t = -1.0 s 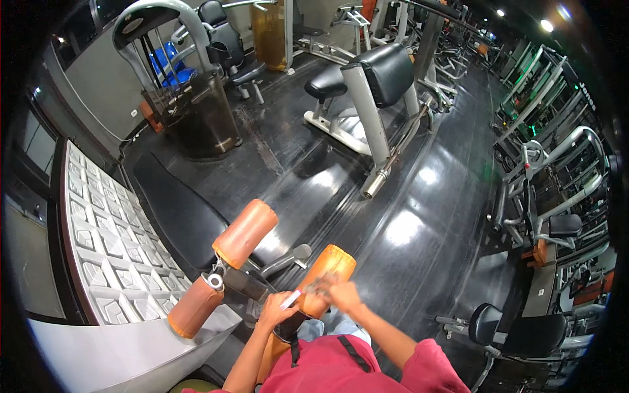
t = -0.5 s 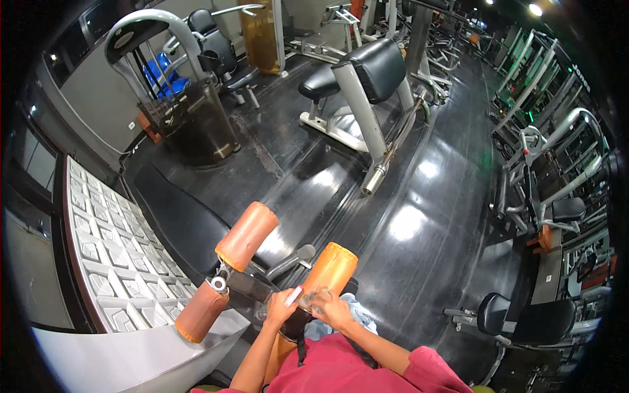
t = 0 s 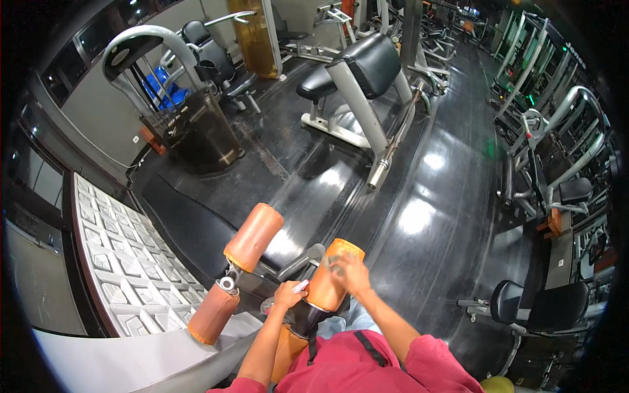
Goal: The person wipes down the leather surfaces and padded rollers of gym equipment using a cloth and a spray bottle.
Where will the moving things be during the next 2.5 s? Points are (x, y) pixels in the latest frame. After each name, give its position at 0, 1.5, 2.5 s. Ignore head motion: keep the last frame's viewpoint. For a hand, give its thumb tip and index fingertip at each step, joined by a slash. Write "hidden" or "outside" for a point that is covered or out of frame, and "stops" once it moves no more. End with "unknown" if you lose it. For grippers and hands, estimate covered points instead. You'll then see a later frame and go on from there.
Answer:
grey-beige cleaning cloth: (340, 264) (333, 279) (380, 269)
small white spray bottle: (300, 287) (296, 285) (320, 285)
left hand: (306, 293)/(303, 286) (305, 291)/(303, 287) (331, 283)/(323, 286)
right hand: (332, 278)/(330, 270) (332, 289)/(330, 282) (385, 260)/(379, 260)

